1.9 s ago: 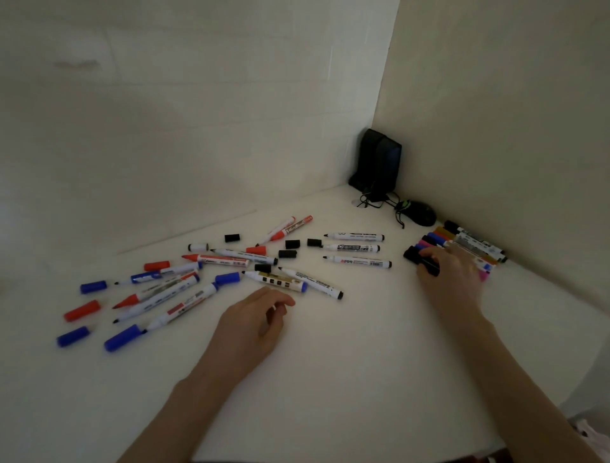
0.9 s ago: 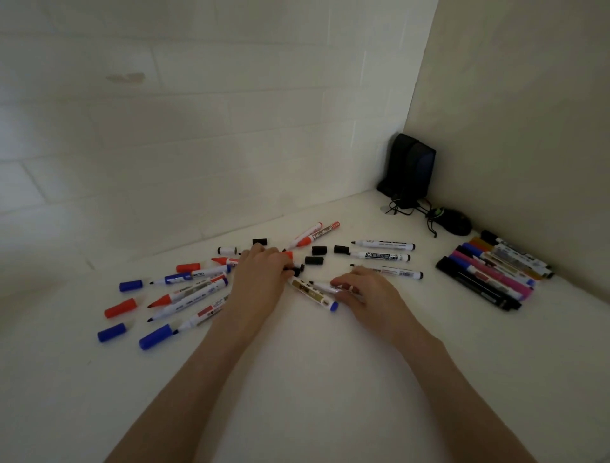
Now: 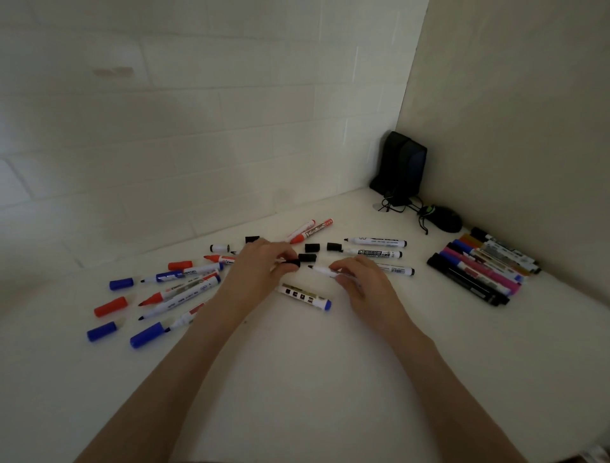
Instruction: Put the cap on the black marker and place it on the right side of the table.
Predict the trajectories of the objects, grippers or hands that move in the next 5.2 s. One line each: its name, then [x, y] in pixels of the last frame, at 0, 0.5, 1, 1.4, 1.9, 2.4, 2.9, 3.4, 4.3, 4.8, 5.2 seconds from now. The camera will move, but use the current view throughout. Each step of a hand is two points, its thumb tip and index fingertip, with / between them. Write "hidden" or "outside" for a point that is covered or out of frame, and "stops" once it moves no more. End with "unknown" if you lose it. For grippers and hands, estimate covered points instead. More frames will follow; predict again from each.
white marker with black tip: [337, 275] [315, 276] [307, 284] [302, 287] [366, 276] [453, 284] [450, 289] stops
black marker cap: [293, 263] [274, 278] [278, 283] [277, 287] [335, 275] [427, 269] stops
white marker with black tip and red logo: [383, 268] [383, 268] [383, 268] [383, 268] [383, 268] [383, 268] [383, 268] [340, 251] [298, 271] [310, 268] [307, 272]
black marker cap: [308, 258] [308, 258] [308, 258] [308, 258] [308, 258] [308, 258] [308, 258] [308, 258] [283, 279] [270, 266] [274, 269]
left hand: [297, 263]/[298, 258] [281, 283]/[282, 270] [287, 289]/[290, 277] [284, 292]/[286, 278] [290, 289]/[293, 269] [287, 292]/[294, 278] [265, 278]/[271, 267] [263, 279]/[271, 267] [277, 280]/[277, 270] [261, 271]/[264, 259] [264, 274]/[270, 262]
right hand: [339, 276]/[331, 268] [329, 273]/[316, 265] [315, 282]/[305, 271] [318, 283]/[309, 275] [362, 276]/[357, 264] [451, 280]/[453, 270] [398, 270]/[397, 255] [339, 258]/[339, 250] [286, 283]/[287, 281] [318, 268]/[306, 257] [313, 271]/[303, 260]

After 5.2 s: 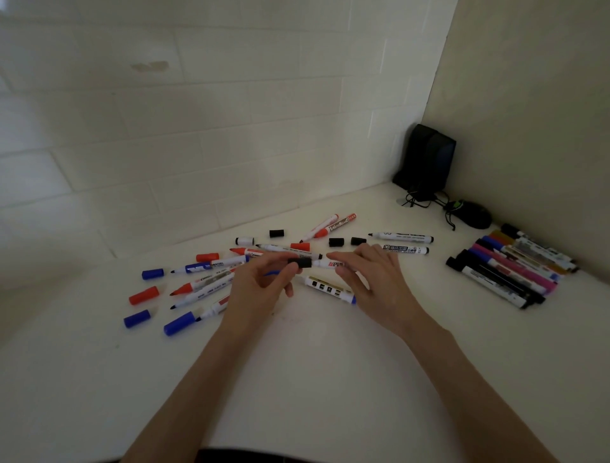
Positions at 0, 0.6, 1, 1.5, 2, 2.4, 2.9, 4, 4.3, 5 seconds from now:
white marker with black tip and red logo: [338, 265] [335, 273] [336, 274] [328, 282] [307, 292] [307, 292] [300, 287] [303, 304] [306, 298] [314, 290]
black marker cap: [300, 263] [301, 272] [301, 271] [294, 281] [277, 298] [277, 298] [263, 288] [271, 304] [267, 298] [278, 292]
left hand: [292, 267]/[297, 255] [294, 273]/[300, 264] [296, 274]/[303, 266] [275, 239]/[307, 253] [280, 246]/[316, 261] [284, 250]/[316, 265] [257, 237]/[289, 234] [296, 263]/[327, 275] [282, 252]/[312, 255] [264, 245]/[287, 275]
right hand: [341, 265]/[330, 254] [333, 270]/[330, 262] [333, 272]/[330, 266] [329, 279]/[319, 273] [308, 290]/[301, 284] [307, 292]/[300, 288] [298, 289]/[294, 278] [297, 304]/[292, 293] [299, 299]/[299, 290] [305, 293]/[307, 286]

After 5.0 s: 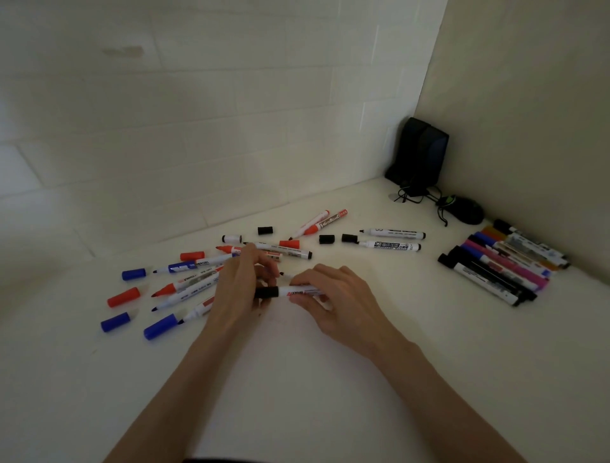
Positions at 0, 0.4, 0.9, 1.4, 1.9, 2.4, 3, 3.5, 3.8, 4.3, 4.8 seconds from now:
white marker with black tip and red logo: [301, 290] [328, 271] [356, 232] [348, 223] [334, 250] [329, 261] [328, 263] [324, 270] [341, 269] [455, 279] [478, 288]
black marker cap: [266, 292] [287, 269] [284, 264] [277, 267] [269, 269] [261, 262] [268, 269] [277, 280] [290, 274] [302, 274] [299, 266]
black marker cap: [350, 239] [350, 239] [350, 239] [342, 229] [303, 266] [288, 253] [296, 260] [294, 272] [311, 267] [431, 266] [434, 266]
left hand: [250, 243]/[275, 274] [289, 273]/[296, 261] [289, 268]/[290, 259] [291, 265]/[294, 269] [296, 264]/[302, 251] [280, 256]/[288, 250] [288, 264]/[294, 258] [292, 277]/[297, 267] [310, 273]/[308, 252] [313, 278]/[314, 276] [305, 271]/[312, 258]
right hand: [293, 294]/[295, 285] [325, 273]/[324, 267] [347, 230]/[358, 223] [342, 227]/[349, 230] [310, 257]/[302, 265] [333, 256]/[319, 247] [326, 260]/[317, 251] [321, 264]/[319, 263] [336, 269]/[328, 262] [453, 278]/[451, 268] [406, 251]/[404, 235]

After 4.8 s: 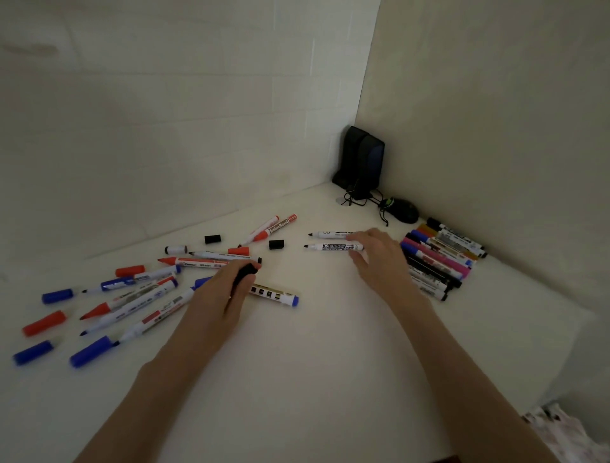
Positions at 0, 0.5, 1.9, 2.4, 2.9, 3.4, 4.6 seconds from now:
black marker cap: [246, 273] [236, 273] [238, 282] [237, 284] [234, 290] [206, 313] [211, 321]
white marker with black tip and bold black label: [335, 246] [291, 254] [266, 277] [268, 279] [263, 285] [232, 303] [238, 317]
left hand: [251, 277]/[259, 264] [243, 274]/[242, 267] [244, 283]/[245, 279] [245, 287]/[245, 283] [219, 260]/[246, 261] [203, 254]/[246, 264] [217, 264]/[250, 269]
right hand: [351, 251]/[348, 236] [303, 255]/[293, 251] [276, 279]/[267, 266] [277, 279]/[265, 272] [271, 282]/[258, 274] [243, 298]/[236, 294] [222, 320]/[219, 309]

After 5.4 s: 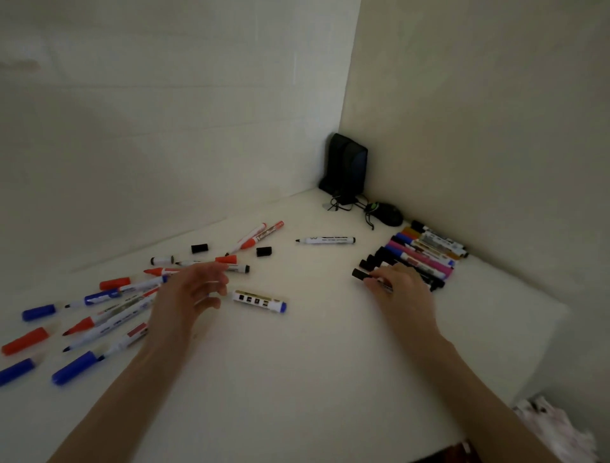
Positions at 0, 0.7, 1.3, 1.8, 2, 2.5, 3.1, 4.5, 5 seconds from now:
black marker cap: [360, 274] [368, 264] stops
white marker with black tip and bold black label: [381, 284] [386, 277] [391, 273] [392, 274] [391, 274] [398, 282] stops
white marker with black tip: [326, 240] [326, 240] [326, 240] [326, 240] [326, 240] [326, 240] [272, 242] [263, 277] [262, 292]
black marker cap: [264, 251] [264, 251] [264, 251] [264, 251] [264, 251] [264, 251] [262, 252] [229, 278] [231, 294]
left hand: [202, 270]/[225, 270] [197, 270]/[223, 271] [193, 267]/[216, 269] [191, 269]/[214, 269] [191, 270]/[214, 268] [187, 271]/[208, 268] [194, 276]/[213, 269] [224, 281]/[227, 270] [228, 297]/[237, 290]
right hand: [370, 281]/[373, 273] [373, 270]/[377, 261] [381, 270]/[382, 260] [380, 273]/[385, 260] [379, 274]/[385, 260] [317, 242]/[314, 228] [266, 253]/[272, 249] [273, 291]/[264, 259] [266, 286]/[253, 283]

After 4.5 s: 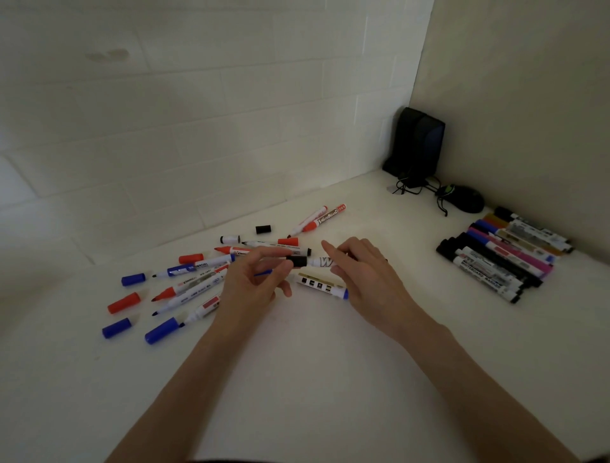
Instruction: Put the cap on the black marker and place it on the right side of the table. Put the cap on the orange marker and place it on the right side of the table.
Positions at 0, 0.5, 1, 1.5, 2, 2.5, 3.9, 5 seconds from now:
white marker with black tip: [330, 262] [330, 277] [375, 257] [462, 272] [471, 285] stops
black marker cap: [296, 261] [298, 276] [345, 245] [436, 257] stops
orange and white marker: [324, 218] [324, 218] [324, 218] [324, 218] [324, 218] [324, 218] [325, 256] [325, 270]
orange marker cap: [288, 242] [288, 242] [288, 242] [288, 242] [288, 242] [288, 242] [294, 256] [294, 270]
left hand: [290, 263]/[293, 252] [293, 279]/[302, 273] [310, 276]/[311, 248] [306, 281]/[313, 267] [301, 276]/[309, 267] [296, 274]/[303, 267] [293, 258]/[295, 251] [295, 271]/[296, 259]
right hand: [336, 276]/[328, 243] [332, 271]/[318, 266] [368, 257]/[366, 252] [459, 271]/[463, 264] [393, 246]/[391, 234] [321, 227]/[315, 219] [322, 254]/[305, 249] [334, 276]/[320, 261]

